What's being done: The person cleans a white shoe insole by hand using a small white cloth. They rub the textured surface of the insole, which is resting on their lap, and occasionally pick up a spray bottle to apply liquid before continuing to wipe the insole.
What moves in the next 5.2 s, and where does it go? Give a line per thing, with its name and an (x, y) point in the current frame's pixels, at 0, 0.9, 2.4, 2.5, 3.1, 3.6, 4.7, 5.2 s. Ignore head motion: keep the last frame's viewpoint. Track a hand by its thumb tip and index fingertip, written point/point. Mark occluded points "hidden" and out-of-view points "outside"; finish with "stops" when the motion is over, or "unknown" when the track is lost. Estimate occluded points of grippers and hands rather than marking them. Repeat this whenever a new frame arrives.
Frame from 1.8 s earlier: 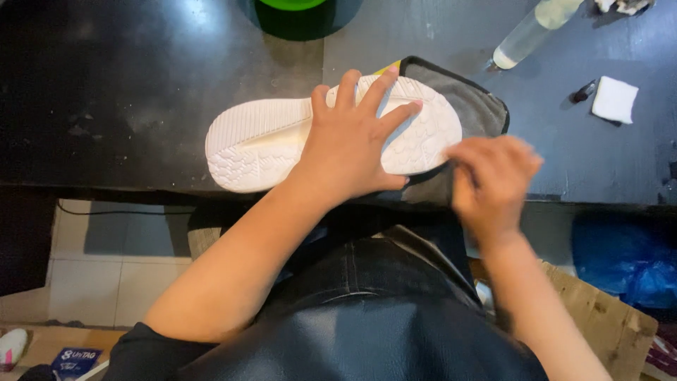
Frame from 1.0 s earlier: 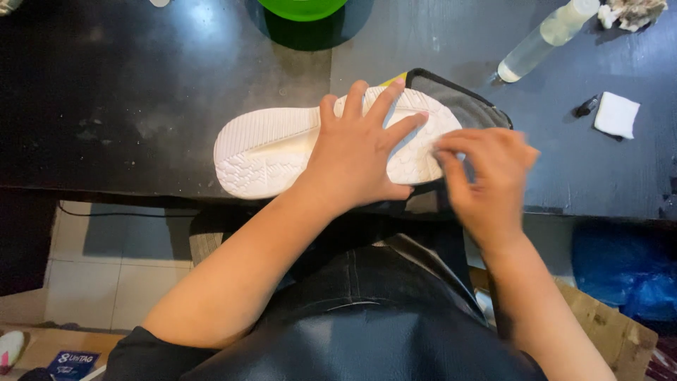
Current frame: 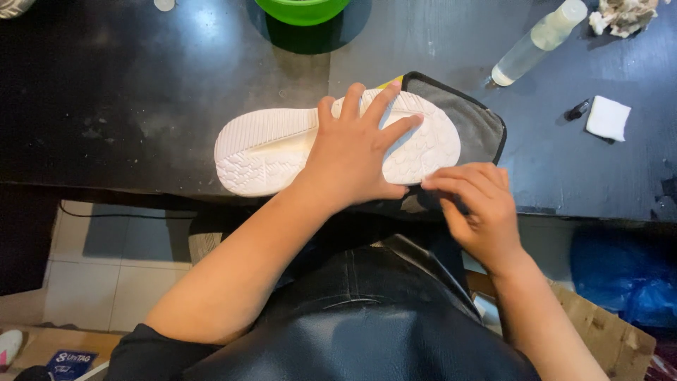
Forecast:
small crumpled white cloth: (423, 185) (434, 159) (459, 154) (458, 165) (460, 163) (455, 153) (454, 128) (447, 121)
right hand: (443, 192)/(428, 187) (444, 160)/(439, 161) (469, 154)/(460, 155) (465, 165)/(460, 165) (468, 164)/(463, 165) (463, 150)/(458, 155) (464, 132)/(458, 134) (455, 124)/(454, 122)

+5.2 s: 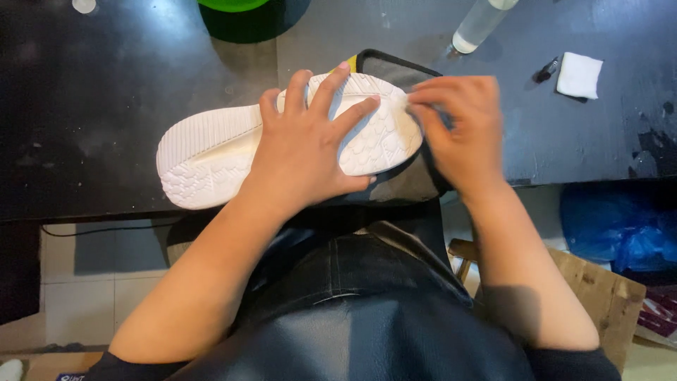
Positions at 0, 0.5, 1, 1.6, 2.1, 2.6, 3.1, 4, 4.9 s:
small crumpled white cloth: (403, 101) (411, 104) (405, 145) (419, 107) (399, 132) (385, 176) (390, 173) (378, 169) (388, 159)
left hand: (369, 181)/(372, 101) (367, 180)/(371, 100) (367, 185)/(373, 102) (369, 183)/(374, 101) (368, 183)/(372, 100) (373, 185)/(373, 103) (373, 184)/(373, 101) (373, 186)/(372, 103) (356, 194)/(365, 72)
right hand: (412, 103)/(410, 101) (422, 103)/(417, 104) (412, 139)/(411, 144) (431, 107)/(426, 110) (410, 125)/(405, 132) (396, 180)/(391, 179) (401, 182)/(391, 177) (388, 164)/(377, 169) (397, 158)/(393, 155)

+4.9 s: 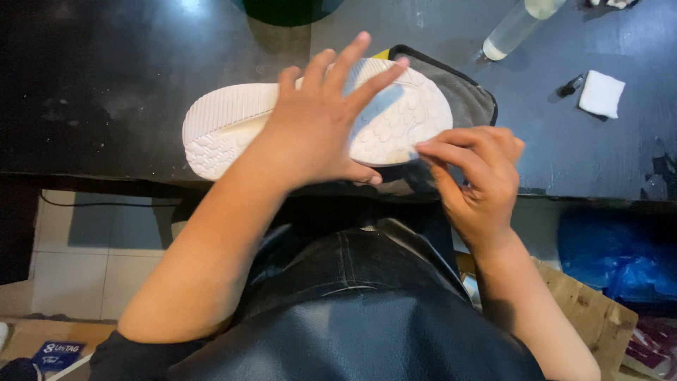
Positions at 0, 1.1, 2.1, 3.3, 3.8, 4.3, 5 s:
small crumpled white cloth: (415, 150) (355, 164) (346, 158) (372, 169) (362, 163) (351, 161) (388, 159)
left hand: (373, 186)/(399, 65) (352, 171)/(375, 79) (351, 163)/(375, 82) (349, 177)/(374, 83) (347, 178)/(374, 83) (353, 173)/(376, 82) (348, 180)/(375, 82)
right hand: (424, 150)/(421, 146) (370, 162)/(361, 159) (358, 158)/(350, 158) (385, 177)/(381, 165) (373, 167)/(365, 161) (357, 159)/(357, 159) (398, 164)/(386, 158)

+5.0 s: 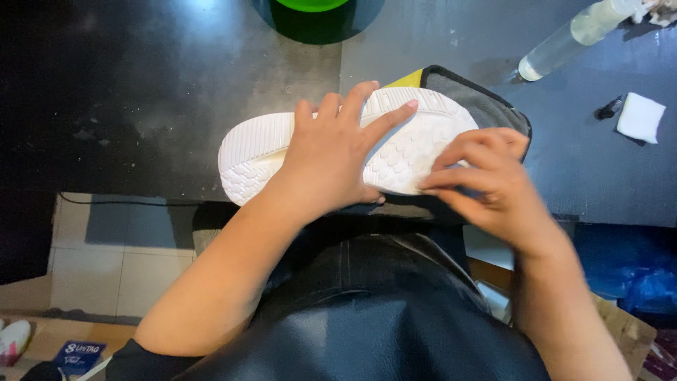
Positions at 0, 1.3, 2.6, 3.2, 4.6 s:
white-soled shoe: (349, 147) (350, 147) (444, 103) (446, 129) (398, 129)
small crumpled white cloth: (422, 187) (461, 133) hidden hidden (450, 133)
small clear spray bottle: (571, 39) (571, 39) (604, 20) outside outside
left hand: (376, 202)/(410, 106) (377, 201)/(410, 107) (453, 172)/(522, 77) (447, 197)/(520, 106) (334, 187)/(267, 104)
right hand: (432, 192)/(420, 186) (468, 132)/(471, 135) (572, 41)/outside outside (457, 142)/(450, 138)

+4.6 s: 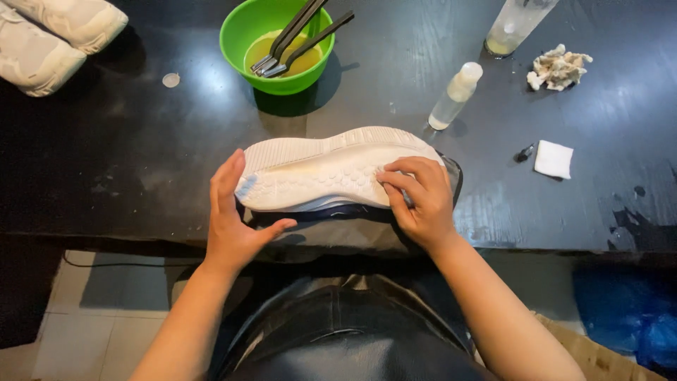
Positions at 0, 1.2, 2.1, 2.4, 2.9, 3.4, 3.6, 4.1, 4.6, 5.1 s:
white-soled shoe: (338, 173) (328, 196) (333, 166) (330, 168) (336, 168) (336, 170) (338, 170) (336, 170) (333, 173) (334, 167)
small crumpled white cloth: (380, 175) hidden (380, 154) (377, 152) (380, 151) (382, 158) (384, 158) (381, 158) (382, 159) (383, 153)
left hand: (294, 222)/(235, 155) (249, 210)/(233, 170) (258, 181)/(264, 160) (258, 186)/(262, 164) (260, 188)/(262, 164) (265, 181)/(273, 143) (271, 183)/(280, 157) (268, 182)/(276, 161) (259, 183)/(270, 170) (281, 153)/(303, 147)
right hand: (386, 181)/(380, 178) (371, 226)/(368, 211) (391, 169)/(380, 155) (383, 174)/(378, 152) (385, 180)/(380, 152) (388, 173)/(383, 155) (387, 174)/(384, 156) (384, 173)/(380, 154) (385, 177)/(381, 157) (385, 168)/(382, 153)

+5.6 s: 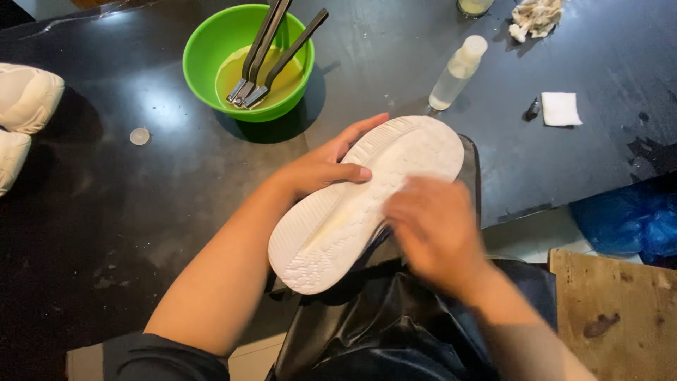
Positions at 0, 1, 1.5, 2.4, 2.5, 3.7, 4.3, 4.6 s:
small crumpled white cloth: hidden hidden hidden hidden hidden (381, 162) (365, 157) (355, 158)
left hand: (368, 177)/(384, 117) (360, 172)/(384, 117) (359, 171)/(387, 116) (358, 173)/(389, 117) (356, 174)/(389, 117) (372, 169)/(373, 161) (359, 166)/(368, 163) (350, 160)/(361, 160)
right hand: (392, 222)/(386, 214) (370, 210)/(360, 210) (369, 220)/(360, 222) (361, 226)/(361, 229) (395, 206)/(384, 203) (391, 149)/(394, 147) (378, 144)/(380, 143) (367, 161)/(367, 161)

